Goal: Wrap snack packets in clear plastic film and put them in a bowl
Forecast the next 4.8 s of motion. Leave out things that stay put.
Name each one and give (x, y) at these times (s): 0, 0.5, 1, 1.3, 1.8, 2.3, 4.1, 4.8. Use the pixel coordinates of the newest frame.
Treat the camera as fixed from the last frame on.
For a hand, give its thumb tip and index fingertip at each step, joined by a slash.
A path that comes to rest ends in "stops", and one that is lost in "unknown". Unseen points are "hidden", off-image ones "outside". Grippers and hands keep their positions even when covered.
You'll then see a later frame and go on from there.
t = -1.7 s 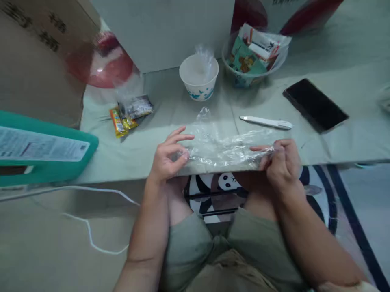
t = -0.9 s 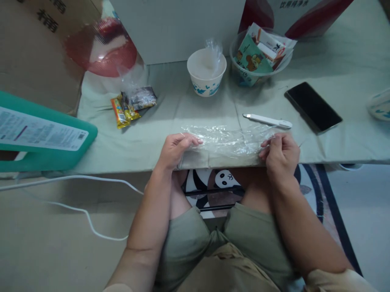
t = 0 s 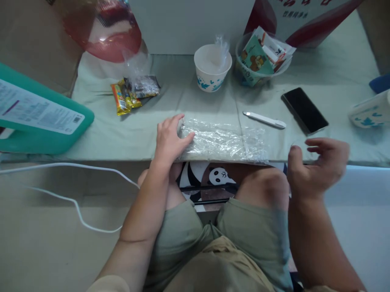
clear plastic film: (223, 141) (211, 156) (209, 122) (211, 132) (207, 130) (208, 128) hidden (203, 66)
left hand: (191, 135)/(186, 119) (194, 147)/(184, 138) (205, 128)/(204, 123) (194, 122)/(197, 128) (199, 126)/(191, 121) (199, 124)/(197, 121) (221, 59)/(208, 64) (130, 99)/(144, 117)
right hand: (290, 147)/(297, 142) (220, 151)/(212, 144) (215, 124)/(214, 120) (225, 126)/(229, 134) (224, 114)/(229, 104) (218, 124)/(223, 125) (254, 107)/(242, 112) (157, 108)/(143, 86)

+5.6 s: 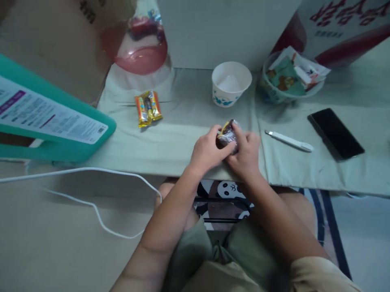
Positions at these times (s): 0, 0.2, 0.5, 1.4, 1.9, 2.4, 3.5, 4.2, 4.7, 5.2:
clear plastic film: (227, 138) (229, 127) (242, 124) (221, 113) (243, 139) (228, 134) (236, 148) (239, 142) (233, 145) (244, 137)
brown and yellow snack packets: (227, 136) (229, 128) (243, 124) (223, 114) (245, 139) (245, 145) (244, 136) (244, 137) (259, 134) (383, 24)
white utility knife: (290, 141) (290, 141) (281, 134) (275, 129) (284, 136) stops
left hand: (232, 141)/(225, 132) (229, 131)/(225, 118) (244, 126)/(236, 120) (225, 116)/(207, 114) (253, 144)/(244, 129) (218, 119)/(210, 123) (218, 140)/(218, 141) (233, 145)/(220, 150) (213, 129)/(206, 135) (212, 122)/(208, 127)
right hand: (224, 147)/(231, 125) (240, 147)/(241, 126) (286, 138)/(283, 131) (276, 135)/(270, 130) (270, 144)/(267, 130) (268, 144)/(260, 140) (256, 158)/(246, 159) (246, 153)/(240, 135) (254, 144)/(255, 126) (358, 51)/outside

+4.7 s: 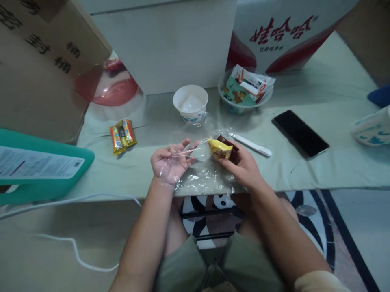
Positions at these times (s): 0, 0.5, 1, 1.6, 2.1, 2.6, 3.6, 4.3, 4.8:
clear plastic film: (201, 162) (210, 152) (212, 152) (203, 149) (213, 164) (217, 173) (216, 177) (197, 148) (205, 150)
brown and yellow snack packets: (223, 148) (287, 51) (268, 66) (253, 78) stops
left hand: (174, 152)/(171, 158) (176, 145)/(173, 150) (176, 144)/(174, 147) (172, 143)/(171, 146) (143, 150)/(147, 155) (181, 150)/(177, 155) (188, 165)/(182, 149) (147, 142)/(175, 140) (190, 152)/(193, 143)
right hand: (219, 159)/(219, 141) (278, 71)/(291, 32) unknown

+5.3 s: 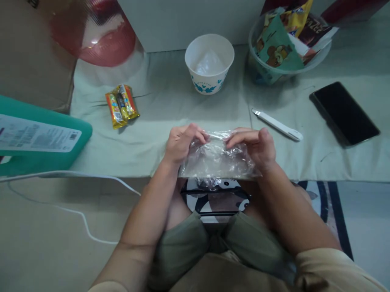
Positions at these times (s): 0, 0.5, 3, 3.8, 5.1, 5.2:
clear plastic film: (218, 154) (214, 141) hidden (205, 58) stops
brown and yellow snack packets: (305, 24) (305, 24) (305, 24) (305, 24) (305, 24) outside
clear bowl of snack packets: (289, 47) (289, 47) (289, 47) (289, 47) (286, 38) (339, 16)
left hand: (199, 124)/(203, 143) (209, 137)/(201, 121) (223, 73)/(211, 79) (209, 103)/(210, 94) (247, 101)/(249, 96) (245, 101)/(248, 97)
right hand: (251, 127)/(229, 147) (228, 131)/(235, 132) (251, 115)/(241, 118) (257, 119)/(247, 122) (284, 71)/(285, 75) (325, 62)/(322, 68)

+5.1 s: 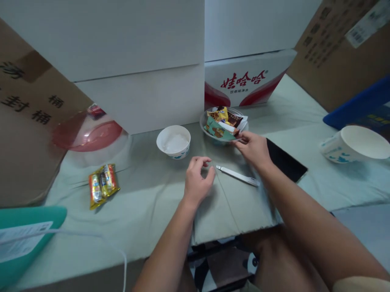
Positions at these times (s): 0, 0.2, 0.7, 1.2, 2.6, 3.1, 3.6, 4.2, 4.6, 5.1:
brown and yellow snack packets: (225, 117) (247, 108) (299, 95) (288, 62) hidden hidden hidden hidden hidden hidden
gold and orange snack packets in film: (104, 185) (104, 185) (104, 185) (104, 185) (104, 185) (111, 181) (134, 155) (177, 167) (183, 170) (186, 174)
white utility knife: (238, 175) (238, 175) (238, 175) (238, 175) (238, 175) (238, 175) (238, 175) (235, 173) (230, 180) (202, 179)
clear bowl of snack packets: (223, 127) (245, 118) (300, 102) (292, 70) hidden (291, 79) stops
pink translucent bowl: (89, 133) (89, 133) (89, 133) (89, 133) (83, 140) (129, 125) (242, 124) (231, 132) stops
left hand: (211, 167)/(212, 162) (209, 167)/(211, 163) (280, 134)/(282, 132) (259, 118)/(261, 117) (107, 183)/(107, 192) (105, 187)/(101, 186) (133, 176)/(123, 164) (170, 185)/(172, 165) (180, 186)/(175, 169) (190, 189)/(181, 174)
right hand: (231, 141)/(233, 142) (251, 136)/(252, 137) (294, 116)/(294, 114) (277, 94)/(276, 82) (96, 153)/(100, 155) (152, 193)/(158, 187) (234, 161)/(231, 160) (236, 179)/(236, 170) (223, 196)/(223, 192) (201, 188)/(197, 187)

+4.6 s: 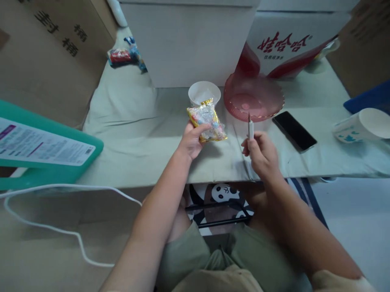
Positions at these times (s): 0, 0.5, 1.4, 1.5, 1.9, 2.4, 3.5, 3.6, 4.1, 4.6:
gold and orange snack packets in film: (207, 122) (205, 130) (197, 127) (189, 123) (203, 135) (205, 145) (207, 140) (207, 139) (206, 136) (206, 135)
white utility knife: (251, 131) (224, 131) (217, 138) (217, 141) (238, 137) (251, 139) stops
left hand: (212, 126)/(205, 115) (214, 137)/(205, 125) (203, 129)/(192, 122) (194, 126)/(185, 120) (205, 135)/(193, 126) (195, 132)/(194, 134) (185, 125)/(182, 134) (188, 127)/(183, 136) stops
right hand: (248, 138)/(244, 139) (226, 133)/(218, 138) (224, 142)/(219, 148) (225, 145)/(220, 149) (242, 140)/(239, 135) (221, 150)/(213, 140) (213, 198)/(209, 198) (200, 261)/(201, 256) outside/(203, 281) (203, 276)/(208, 280)

